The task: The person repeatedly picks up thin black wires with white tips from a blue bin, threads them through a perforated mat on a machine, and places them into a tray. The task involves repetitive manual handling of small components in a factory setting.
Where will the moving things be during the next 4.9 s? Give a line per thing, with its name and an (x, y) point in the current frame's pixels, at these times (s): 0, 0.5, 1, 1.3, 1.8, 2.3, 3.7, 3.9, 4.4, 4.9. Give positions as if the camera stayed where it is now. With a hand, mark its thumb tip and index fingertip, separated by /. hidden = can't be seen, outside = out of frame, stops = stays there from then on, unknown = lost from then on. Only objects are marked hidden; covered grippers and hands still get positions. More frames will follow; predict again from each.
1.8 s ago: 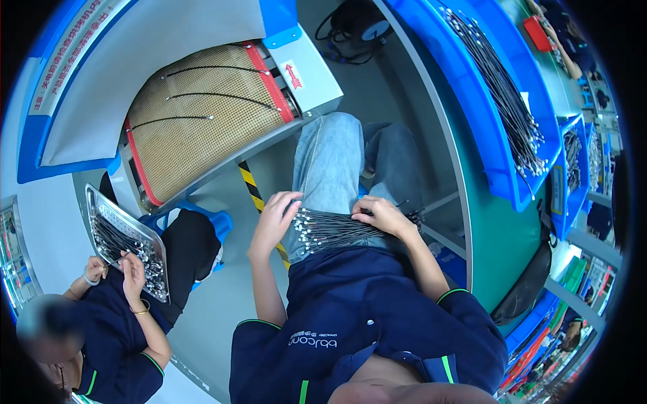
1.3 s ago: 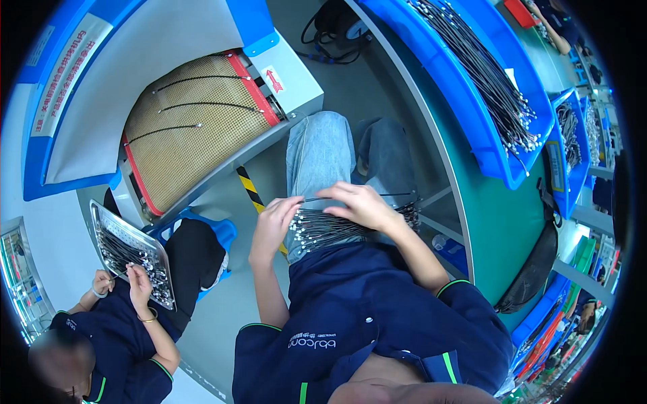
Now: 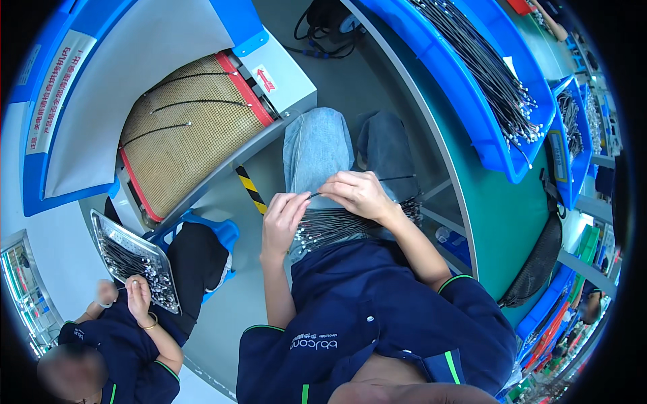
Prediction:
thin black wire with white tips: (352, 186) (348, 186) (351, 183) (350, 185) (345, 184) (327, 179) (312, 186) (314, 185) (297, 180) (205, 115)
left hand: (307, 204)/(306, 195) (305, 201)/(301, 198) (303, 202)/(304, 195) (305, 203)/(303, 196) (305, 203)/(304, 197) (267, 205)/(265, 201) unknown
right hand: (328, 197)/(323, 190) (326, 195)/(323, 190) (327, 196)/(325, 189) (327, 198)/(324, 191) (325, 196)/(322, 190) (357, 176)/(358, 170) (371, 182)/(371, 176) (370, 185)/(372, 179) (364, 183)/(367, 176) (277, 126)/(280, 120)

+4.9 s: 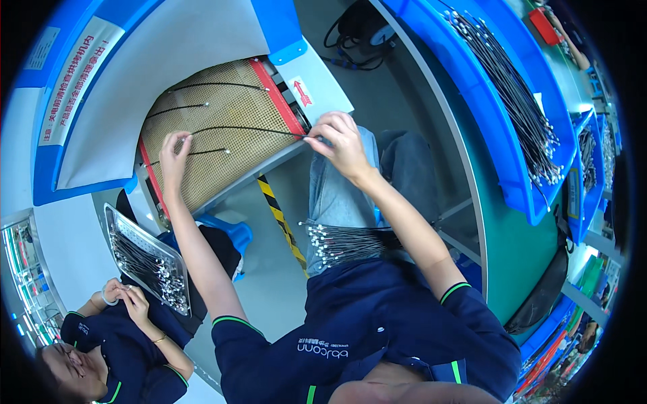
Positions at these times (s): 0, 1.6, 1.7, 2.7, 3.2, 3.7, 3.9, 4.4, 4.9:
thin black wire with white tips: (243, 128) (294, 111) stops
thin black wire with white tips: hidden (372, 225) (373, 224) (410, 215) (407, 214) (404, 215) (398, 211) (356, 201) (355, 203)
left hand: (189, 138)/(186, 135) (312, 225)/(314, 216) (311, 224)/(313, 216) (354, 220)/(352, 215) (357, 221)/(359, 217) (354, 220)/(356, 216) (342, 218)/(344, 214) (282, 218)/(281, 215) (275, 219)/(274, 216)
right hand: (310, 142)/(314, 136) (379, 230)/(379, 225) (380, 229)/(380, 223) (369, 221)/(369, 214) (371, 223)/(371, 215) (375, 220)/(375, 214) (382, 216)/(377, 207) (406, 202)/(407, 194) (409, 200)/(411, 193)

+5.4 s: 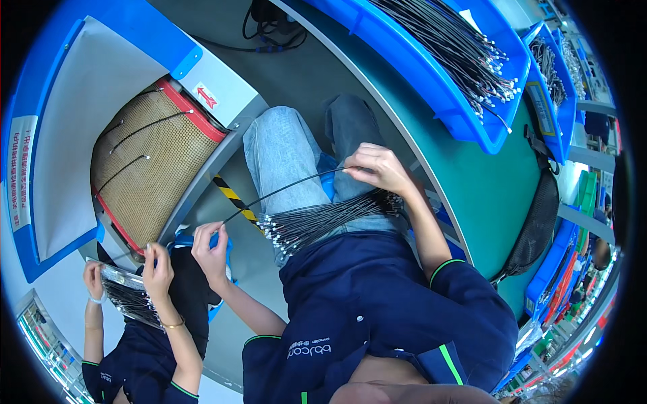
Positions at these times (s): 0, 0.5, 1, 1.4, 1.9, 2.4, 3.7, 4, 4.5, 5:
thin black wire with white tips: (283, 188) (263, 169) (149, 143) (141, 139) (147, 123) stops
thin black wire with white tips: hidden hidden hidden hidden hidden hidden (328, 186) (341, 178) (340, 178) (334, 179)
left hand: (220, 227)/(217, 224) (208, 208)/(206, 204) (133, 160)/(131, 156) (125, 157)/(122, 155) (116, 155)/(110, 146) (260, 203)/(259, 193) (279, 210)/(282, 203) (295, 197)/(291, 189) (294, 197)/(292, 193) (290, 197)/(288, 194)
right hand: (346, 173)/(349, 168) (340, 157)/(342, 152) (243, 136)/(245, 129) (209, 142)/(209, 133) (232, 150)/(231, 139) (329, 208)/(331, 202) (318, 200)/(308, 186) (307, 196)/(303, 189) (309, 196)/(304, 188) (313, 192)/(308, 184)

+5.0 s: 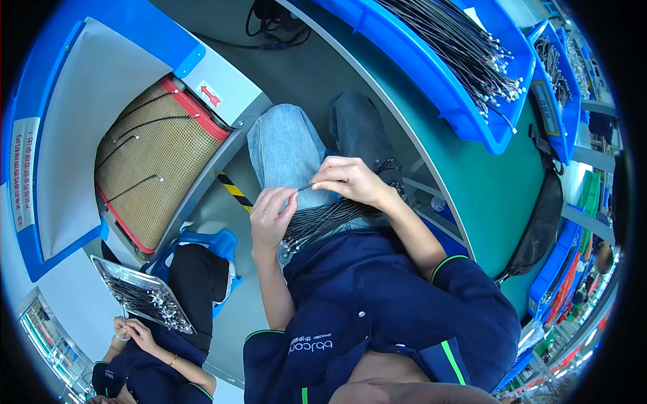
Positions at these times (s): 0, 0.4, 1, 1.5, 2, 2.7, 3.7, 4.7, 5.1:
thin black wire with white tips: (339, 177) (309, 174) (283, 180) (281, 183) (281, 184) (283, 192) (216, 158) (158, 132) (158, 132)
left hand: (295, 195)/(293, 192) (258, 204)/(255, 201) (223, 218)/(219, 217) (219, 223)/(215, 222) unknown
right hand: (317, 190)/(312, 182) (332, 174)/(325, 164) (348, 163)/(344, 153) (347, 167)/(346, 158) (347, 166)/(346, 156) (348, 177)/(350, 170) (297, 146)/(297, 141) (251, 149)/(248, 138) (340, 207)/(340, 194)

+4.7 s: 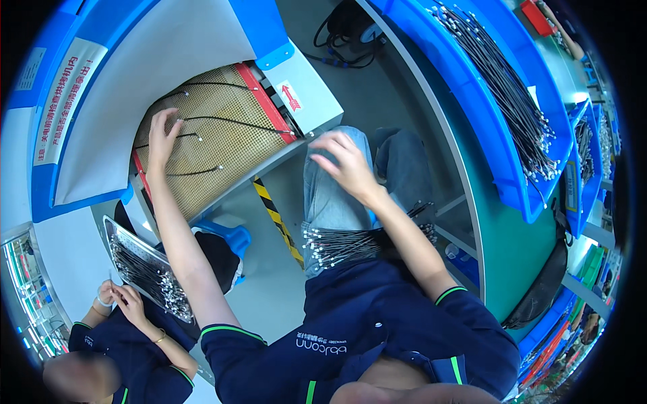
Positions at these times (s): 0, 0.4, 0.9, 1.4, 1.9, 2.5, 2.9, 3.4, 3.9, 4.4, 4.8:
thin black wire with white tips: hidden hidden (374, 235) (382, 225) (399, 214) (398, 215) (395, 216) (361, 208) (346, 204) (345, 208) (311, 181)
left hand: (179, 122)/(174, 112) (283, 198)/(281, 189) (325, 238)/(324, 231) (318, 238)/(320, 229) (335, 228)/(335, 221) (342, 223)/(340, 217) (341, 223)/(341, 218) (298, 222)/(296, 217) (267, 226)/(264, 222) (263, 228)/(260, 225) (231, 194)/(228, 190)
right hand: (315, 161)/(316, 150) (377, 236)/(378, 224) (380, 237)/(378, 229) (384, 224)/(383, 219) (358, 226)/(355, 217) (354, 225)/(353, 216) (360, 221)/(359, 215) (380, 203)/(380, 196) (396, 194)/(397, 186) (396, 199)/(400, 194) (373, 180)/(377, 174)

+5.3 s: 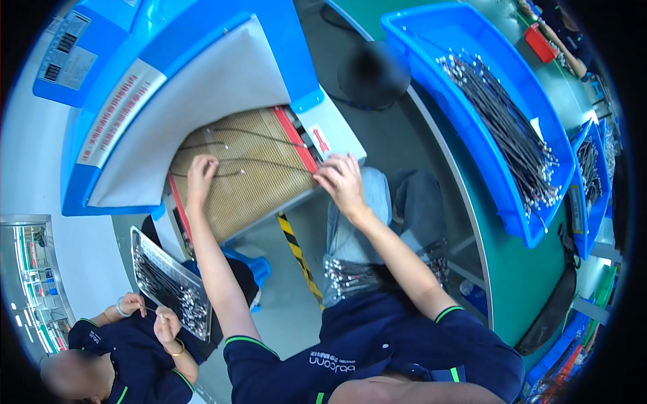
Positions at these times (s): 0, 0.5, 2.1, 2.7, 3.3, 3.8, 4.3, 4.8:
thin black wire with white tips: (263, 162) (261, 161) (284, 153) stops
thin black wire with white tips: hidden hidden (409, 243) (408, 244) (406, 243) (373, 234) (367, 235) (361, 237)
left hand: (216, 163)/(214, 161) (215, 163)/(211, 154) (364, 259)/(360, 255) (368, 257)/(365, 252) (364, 255)/(365, 253) (309, 253)/(308, 249) (299, 254)/(297, 251) (293, 251)/(292, 247)
right hand: (318, 178)/(322, 173) (315, 178)/(318, 170) (377, 258)/(373, 251) (378, 259)/(377, 253) (386, 253)/(384, 246) (422, 231)/(425, 224) (423, 232)/(425, 226) (419, 235)/(421, 230)

